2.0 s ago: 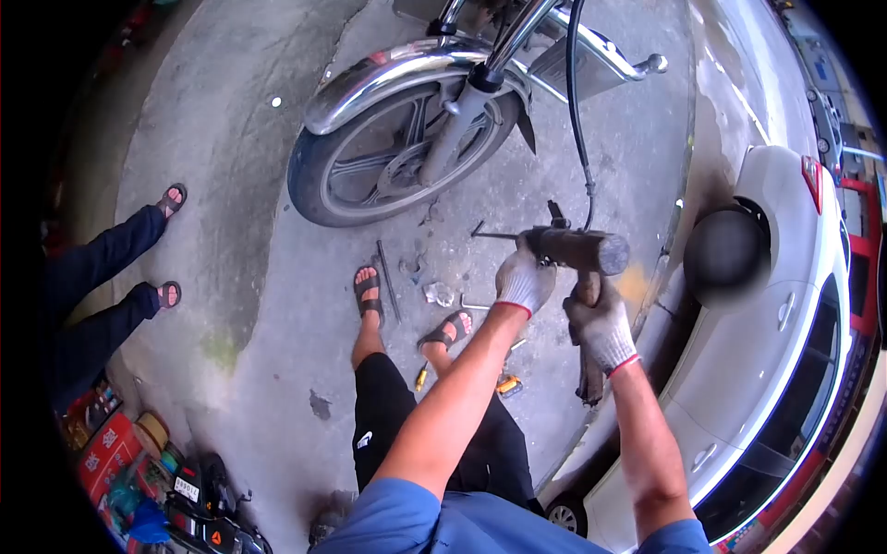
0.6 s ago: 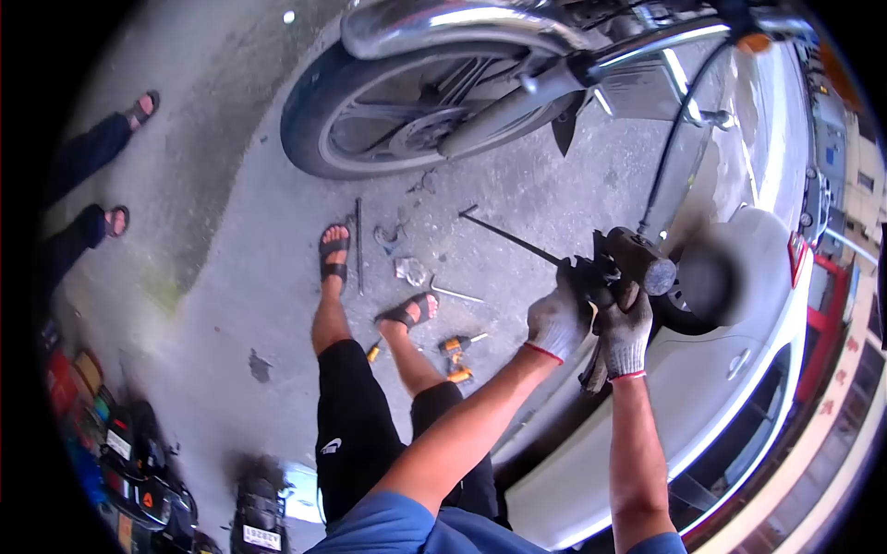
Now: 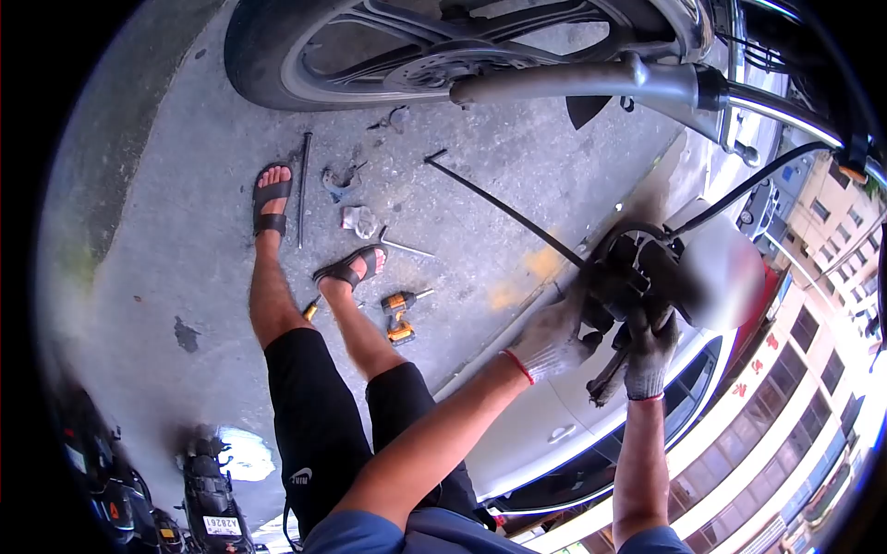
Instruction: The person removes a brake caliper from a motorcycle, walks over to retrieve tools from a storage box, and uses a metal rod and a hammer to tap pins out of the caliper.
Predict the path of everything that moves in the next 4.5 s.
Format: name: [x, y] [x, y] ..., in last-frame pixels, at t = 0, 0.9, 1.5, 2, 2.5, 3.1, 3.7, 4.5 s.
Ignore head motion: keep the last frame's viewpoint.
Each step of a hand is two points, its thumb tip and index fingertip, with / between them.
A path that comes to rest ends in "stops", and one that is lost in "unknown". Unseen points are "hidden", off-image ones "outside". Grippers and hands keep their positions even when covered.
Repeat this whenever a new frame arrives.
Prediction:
heavy hammer with wooden handle: [654, 298] [658, 308] [681, 367] [674, 338] [663, 327] [671, 330] [683, 330] [696, 349]
black brake caliper with hose: [613, 288] [619, 303] [606, 290] [634, 297] [618, 282] [632, 298] [629, 282] [642, 294]
long T-handle metal rod: [506, 211] [573, 250] [581, 248] [621, 295] [579, 285] [586, 306] [580, 292] [583, 297]
left hand: [595, 330]/[582, 260] [602, 279]/[615, 281] [611, 310]/[613, 289] [635, 316]/[636, 292] [624, 304]/[621, 270] [641, 313]/[641, 290] [634, 295]/[640, 280] [643, 313]/[636, 286]
right hand: [637, 305]/[639, 300] [646, 318]/[652, 306] [663, 375]/[668, 371] [661, 358]/[664, 337] [651, 343]/[659, 325] [657, 341]/[664, 333] [664, 348]/[668, 337] [678, 359]/[683, 354]

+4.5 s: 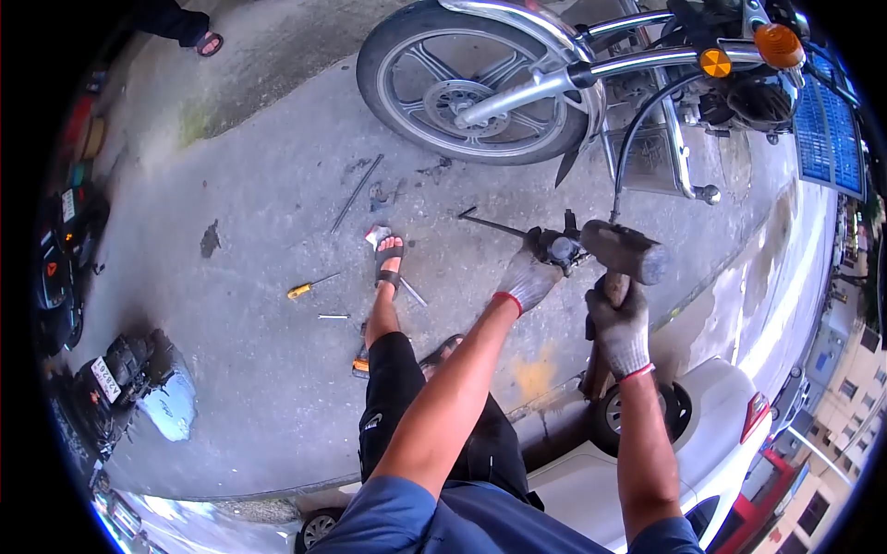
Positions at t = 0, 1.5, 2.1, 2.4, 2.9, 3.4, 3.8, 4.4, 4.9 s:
heavy hammer with wooden handle: [617, 280] [646, 287] [585, 276] [640, 293] [642, 298] [583, 249] [581, 235] [566, 222] [560, 216]
black brake caliper with hose: [560, 247] [558, 243] [555, 251] [558, 244] [559, 248] [544, 253] [541, 245] [533, 239] [535, 234]
long T-handle metal rod: [495, 224] [495, 223] [495, 227] [491, 223] [488, 227] [474, 224] [457, 216] [455, 215] [466, 211]
left hand: [562, 269]/[555, 241] [552, 265]/[553, 237] [560, 267]/[553, 246] [553, 268]/[554, 237] [555, 267]/[554, 242] [552, 269]/[525, 235] [548, 276]/[506, 219] [535, 272]/[507, 224] [529, 257]/[514, 226]
right hand: [593, 294]/[600, 288] [609, 299]/[617, 291] [567, 286]/[573, 278] [594, 304]/[603, 302] [598, 309]/[604, 306] [553, 261]/[561, 250] [561, 252]/[569, 241] [548, 241]/[555, 235] [534, 225]/[543, 219]

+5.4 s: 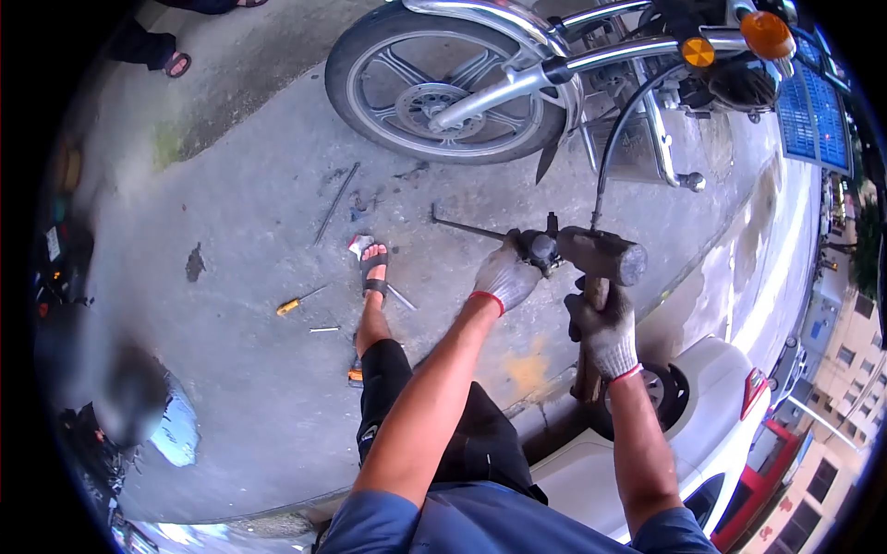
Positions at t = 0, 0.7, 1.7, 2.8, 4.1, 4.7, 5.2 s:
heavy hammer with wooden handle: [599, 283] [590, 277] [619, 290] [559, 251] [568, 287] [588, 289] [617, 292]
long T-handle metal rod: [470, 229] [472, 230] [472, 237] [468, 244] [467, 243] [464, 254] [469, 231]
left hand: [535, 260]/[523, 243] [537, 256]/[525, 240] [538, 265]/[529, 243] [526, 275]/[512, 240] [531, 271]/[514, 251] [527, 269]/[506, 253] [524, 277]/[511, 255]
right hand: [572, 303]/[580, 291] [569, 287]/[576, 280] [593, 306]/[598, 302] [536, 258]/[545, 242] [564, 306]/[571, 298] [564, 310]/[575, 299] [588, 305]/[597, 303]

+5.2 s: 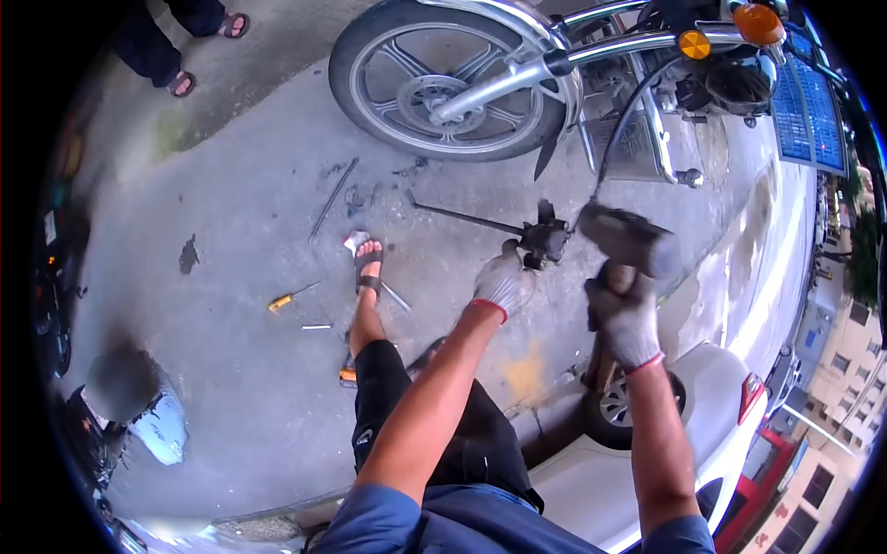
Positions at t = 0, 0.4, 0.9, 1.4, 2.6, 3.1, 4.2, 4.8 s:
heavy hammer with wooden handle: [622, 270] [596, 245] [597, 354] [553, 316] [526, 315] stops
black brake caliper with hose: [546, 238] [601, 164] [601, 164] [601, 164] [572, 235] [615, 226] [572, 240] [606, 282]
long T-handle metal rod: [468, 217] [498, 225] [498, 225] hidden [518, 242] [614, 270] hidden hidden
left hand: [524, 265]/[510, 243] [517, 266]/[510, 250] [468, 275]/[466, 265] [578, 162]/[580, 137] [590, 217]/[588, 209] [621, 209]/[620, 217] [588, 204]/[583, 202] [588, 238]/[577, 229]
right hand: [592, 284]/[601, 282] [576, 258]/[580, 244] [573, 370]/[576, 366] [530, 331]/[529, 329] [535, 232]/[535, 227] [600, 274]/[594, 276] [524, 247]/[529, 244] [571, 286]/[574, 270]

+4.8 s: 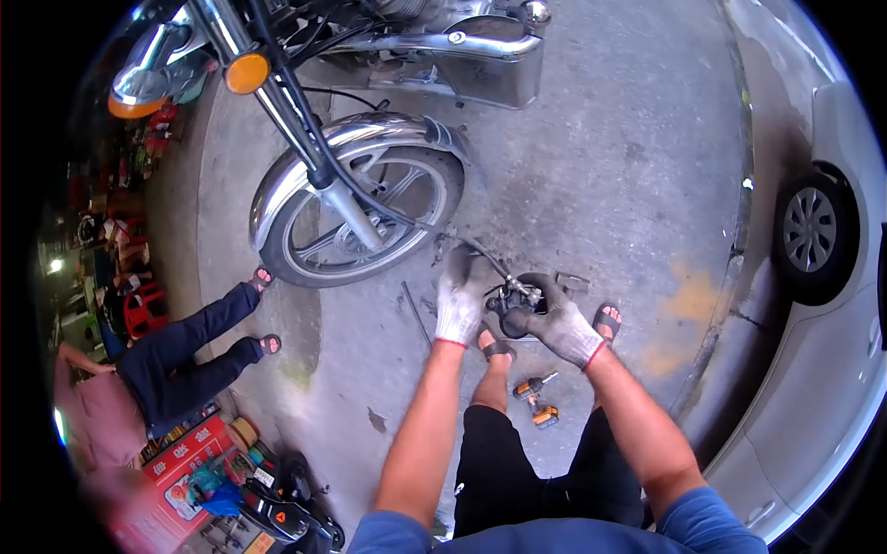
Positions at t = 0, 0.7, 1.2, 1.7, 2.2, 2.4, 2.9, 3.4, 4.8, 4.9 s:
heavy hammer with wooden handle: [571, 284] [571, 284] [567, 293] [577, 290] [624, 372] [507, 405] [472, 357] [473, 356] [516, 329] [507, 335]
black brake caliper with hose: [518, 301] [504, 304] [476, 303] [458, 311] [430, 348] [428, 349] [434, 342] [442, 350] [460, 335] [467, 331]
long T-handle metal rod: hidden [531, 342] [495, 282] [491, 279] [442, 318] [418, 338] [412, 350] [405, 364] [417, 347] [421, 346]
left hand: [484, 260]/[482, 250] [515, 323]/[481, 285] [486, 320]/[458, 306] [464, 332]/[441, 305] [475, 343]/[440, 309] [468, 343]/[432, 312] [478, 341]/[431, 317] [478, 341]/[431, 326] [498, 331]/[460, 304] [500, 326]/[463, 298]
right hand: [512, 318]/[525, 279] [534, 307]/[528, 294] [559, 309]/[567, 312] [568, 298]/[573, 300] [587, 374]/[594, 370] [429, 427]/[453, 414] [456, 387]/[460, 377] [451, 385]/[458, 377] [493, 356]/[496, 348] [489, 367]/[490, 355]

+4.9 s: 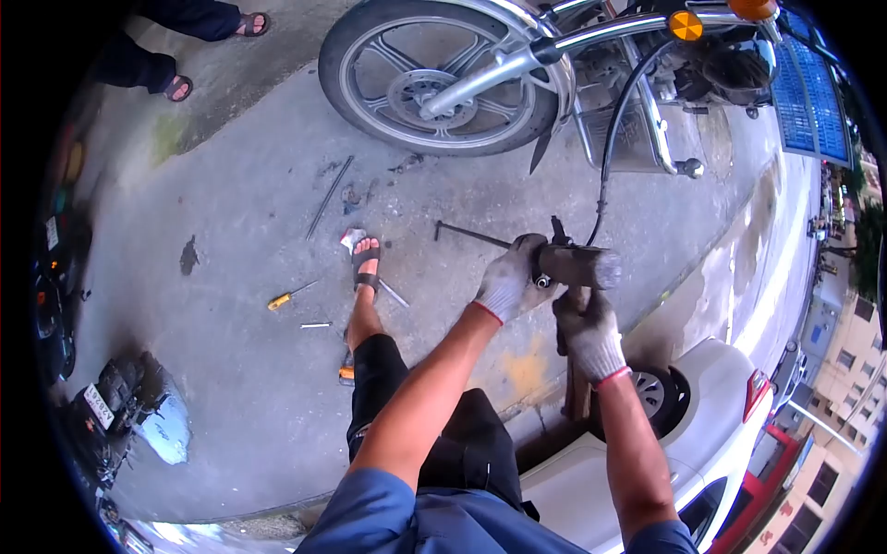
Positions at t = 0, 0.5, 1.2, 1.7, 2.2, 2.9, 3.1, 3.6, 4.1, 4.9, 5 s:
heavy hammer with wooden handle: [579, 291] [624, 285] [582, 281] [576, 274] [577, 290] [655, 300] [580, 287] [614, 294] [633, 305] [605, 298] [617, 291]
left hand: [553, 279]/[541, 236] [545, 279]/[533, 240] [535, 273]/[527, 232] [551, 274]/[533, 231] [553, 282]/[539, 241] [549, 275]/[543, 238] [550, 274]/[543, 236] [545, 279]/[542, 242] [546, 279]/[541, 242] [541, 277]/[538, 239] [539, 277]/[538, 238]
right hand: [566, 302]/[570, 294] [597, 294]/[600, 292] [563, 287]/[568, 279] [554, 283]/[558, 280] [555, 302]/[563, 299] [615, 313]/[618, 310] [560, 299]/[564, 294] [590, 311]/[597, 307] [601, 314]/[606, 320] [574, 312]/[580, 305] [578, 294]/[590, 283]

